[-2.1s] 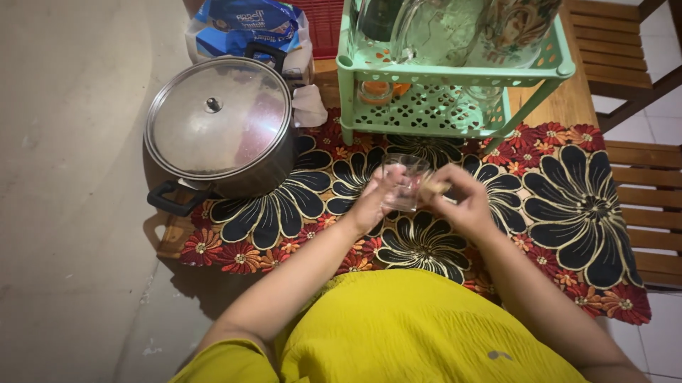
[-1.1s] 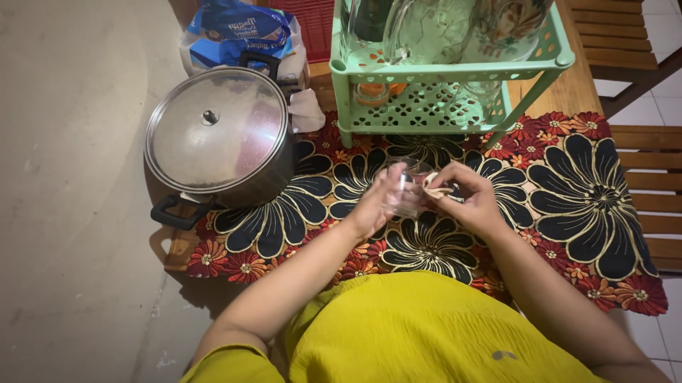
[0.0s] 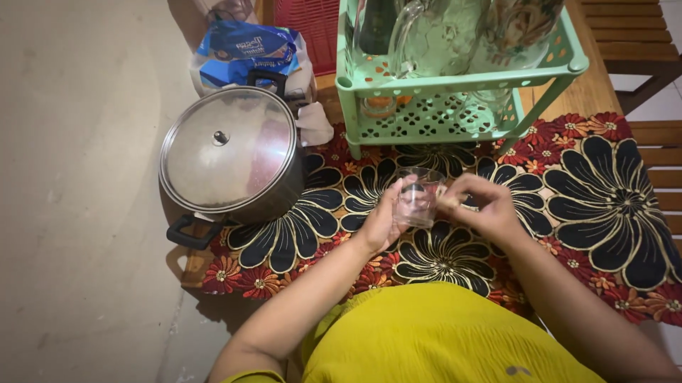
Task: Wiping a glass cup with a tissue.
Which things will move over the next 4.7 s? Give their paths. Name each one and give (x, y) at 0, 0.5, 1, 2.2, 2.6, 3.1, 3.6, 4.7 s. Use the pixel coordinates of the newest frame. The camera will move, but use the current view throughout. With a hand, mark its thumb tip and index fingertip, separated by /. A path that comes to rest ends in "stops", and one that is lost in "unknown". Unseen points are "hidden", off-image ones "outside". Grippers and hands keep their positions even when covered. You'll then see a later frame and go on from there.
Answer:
clear glass cup: (419, 198) (416, 201) (417, 201) (415, 197) (418, 199) (425, 203) (425, 207) (415, 184)
folded beige tissue: (448, 199) (451, 196) (450, 202) (535, 153) (426, 207) (422, 206) (423, 207) (447, 181)
left hand: (396, 183)/(418, 178) (410, 193)/(416, 185) (412, 189)/(419, 180) (402, 186)/(415, 175) (424, 213)/(407, 176) (437, 227)/(418, 183) (442, 232)/(421, 187) (407, 197)/(413, 180)
right hand: (443, 210)/(445, 204) (442, 205)/(451, 194) (439, 214)/(448, 204) (548, 163)/(535, 143) (432, 221)/(422, 210) (439, 218)/(425, 205) (437, 216)/(423, 201) (444, 192)/(445, 180)

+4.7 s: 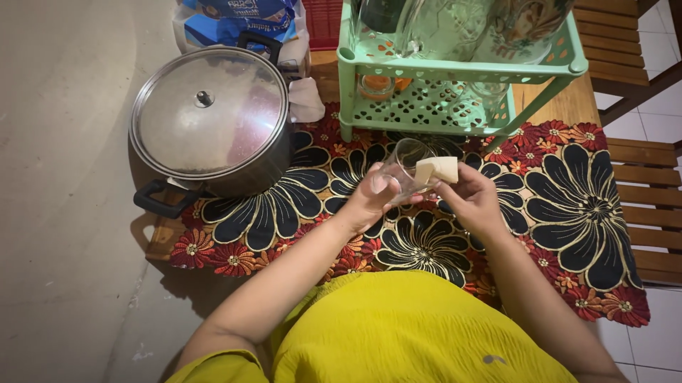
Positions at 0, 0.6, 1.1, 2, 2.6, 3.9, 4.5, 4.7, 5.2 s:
clear glass cup: (406, 170) (406, 180) (406, 180) (401, 179) (403, 183) (404, 190) (401, 187) stops
folded beige tissue: (437, 170) (423, 193) (418, 188) (416, 195) (420, 206) (443, 172) (437, 182) (422, 206) (424, 201)
left hand: (398, 181)/(403, 167) (402, 181)/(407, 165) (396, 170)/(401, 160) (385, 165)/(402, 157) (394, 170)/(401, 160) (405, 184)/(415, 172) (399, 181)/(410, 168) (390, 171)/(405, 163) (402, 181)/(410, 167)
right hand: (432, 181)/(435, 169) (423, 201)/(422, 194) (418, 200)/(419, 195) (411, 207)/(414, 199) (416, 212)/(417, 205) (436, 182)/(442, 174) (430, 196)/(435, 184) (413, 216)/(418, 205) (416, 211)/(420, 198)

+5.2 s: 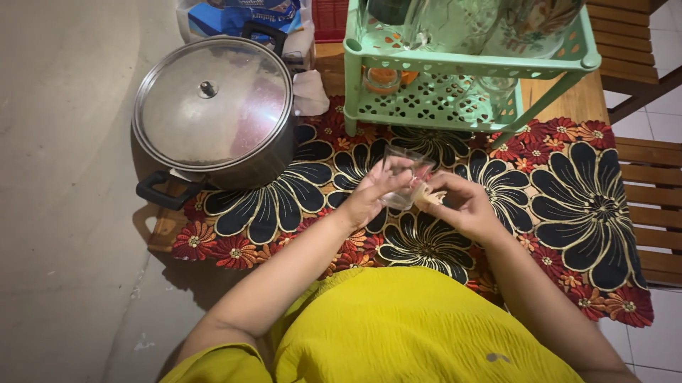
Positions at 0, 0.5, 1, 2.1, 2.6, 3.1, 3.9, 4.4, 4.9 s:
clear glass cup: (404, 178) (399, 170) (404, 174) (400, 162) (400, 165) (419, 190) (412, 177) (402, 173) (400, 173)
folded beige tissue: (427, 196) (429, 189) (433, 188) (440, 176) (462, 155) (417, 189) (459, 168) (437, 176) (425, 178)
left hand: (405, 175)/(414, 162) (382, 156)/(414, 162) (395, 163)/(414, 155) (394, 160)/(399, 160) (417, 195)/(399, 140) (419, 213)/(423, 168) (418, 200)/(397, 153) (420, 203)/(407, 159) (415, 196)/(387, 141)
right hand: (419, 206)/(424, 193) (422, 203)/(428, 190) (427, 202)/(434, 185) (433, 182)/(437, 176) (451, 165)/(458, 164) (423, 202)/(413, 186) (467, 175)/(463, 161) (433, 187)/(431, 182) (425, 188)/(424, 181)

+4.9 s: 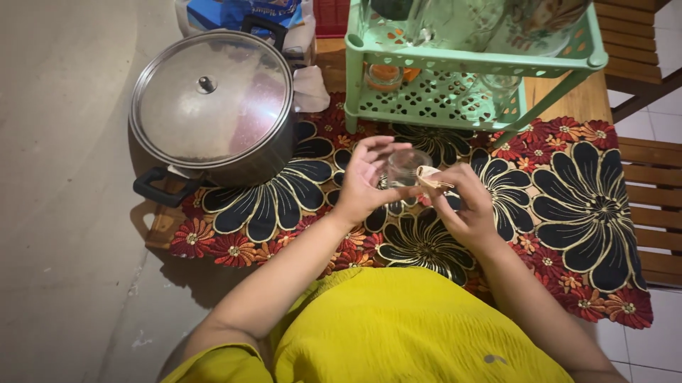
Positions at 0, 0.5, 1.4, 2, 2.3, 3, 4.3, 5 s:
clear glass cup: (405, 172) (427, 191) (412, 184) (421, 176) (416, 170) (416, 176) (414, 169) (411, 164)
folded beige tissue: (430, 178) (434, 169) (440, 168) (446, 158) (446, 160) (451, 161) (431, 182) (424, 189)
left hand: (420, 196)/(393, 139) (419, 204)/(417, 169) (402, 165)/(419, 151) (388, 153)/(416, 149) (393, 163)/(423, 161) (402, 157)/(428, 171) (418, 180)/(414, 158) (411, 176)/(405, 152)
right hand: (430, 188)/(429, 181) (439, 176)/(435, 166) (438, 180)/(434, 177) (441, 171)/(443, 161) (441, 173)/(444, 163) (442, 177)/(448, 165) (424, 190)/(425, 179) (427, 195)/(424, 183)

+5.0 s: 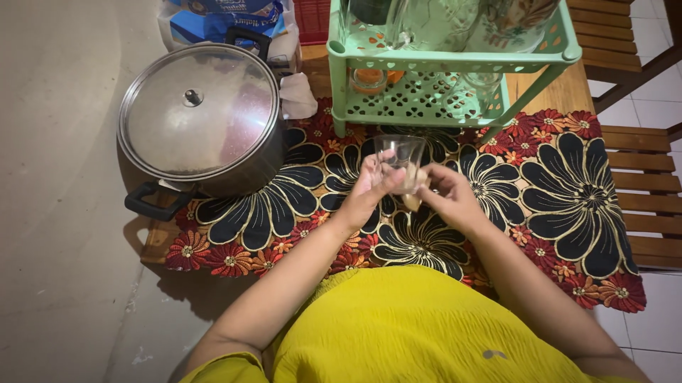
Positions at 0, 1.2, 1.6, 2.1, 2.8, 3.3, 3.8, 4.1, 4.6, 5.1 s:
clear glass cup: (399, 164) (403, 168) (400, 167) (402, 169) (400, 171) (402, 174) (399, 175) (396, 167) (399, 174) (397, 182)
folded beige tissue: (413, 187) (424, 168) (417, 183) (416, 183) (438, 164) (441, 161) (426, 178) (467, 143) (433, 163) (424, 168)
left hand: (399, 175)/(392, 152) (401, 179)/(394, 156) (395, 171)/(391, 157) (395, 171)/(393, 157) (381, 156)/(405, 162) (377, 155)/(408, 161) (383, 161)/(402, 161) (371, 151)/(408, 163) (382, 156)/(402, 166) (382, 152)/(414, 173)
right hand: (417, 193)/(413, 181) (427, 180)/(427, 174) (412, 195)/(413, 185) (414, 193)/(414, 185) (432, 175)/(438, 168) (436, 174)/(439, 168) (418, 189)/(421, 180) (456, 147)/(464, 144) (428, 179)/(433, 168) (421, 183)/(422, 174)

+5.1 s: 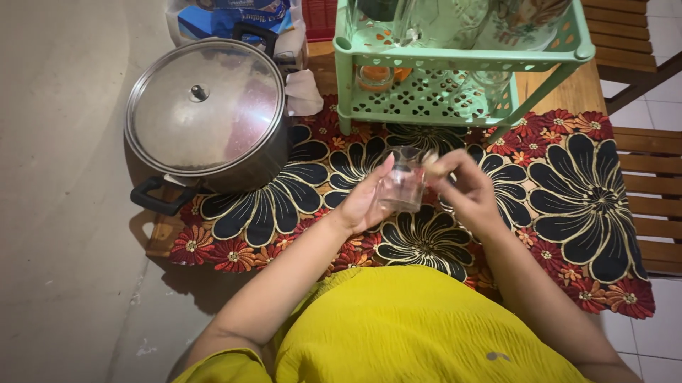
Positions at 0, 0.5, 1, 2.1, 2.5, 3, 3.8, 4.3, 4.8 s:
clear glass cup: (404, 180) (396, 160) (398, 158) (408, 176) (406, 176) (400, 173) (408, 180) (413, 183) (407, 168)
folded beige tissue: (432, 167) (440, 166) (437, 165) (446, 163) (445, 165) (440, 169) (455, 149) (416, 185) (491, 181)
left hand: (389, 149)/(421, 171) (376, 149)/(405, 158) (382, 150)/(405, 158) (390, 161)/(410, 157) (412, 180)/(416, 157) (386, 162)/(419, 163) (411, 183)/(412, 150) (424, 210)/(415, 162) (413, 184)/(395, 150)
right hand: (428, 182)/(429, 173) (433, 185)/(436, 170) (432, 176)/(435, 167) (437, 179)/(444, 168) (436, 176)/(439, 167) (436, 182)/(440, 171) (454, 161)/(457, 150) (424, 200)/(415, 187) (501, 157)/(491, 180)

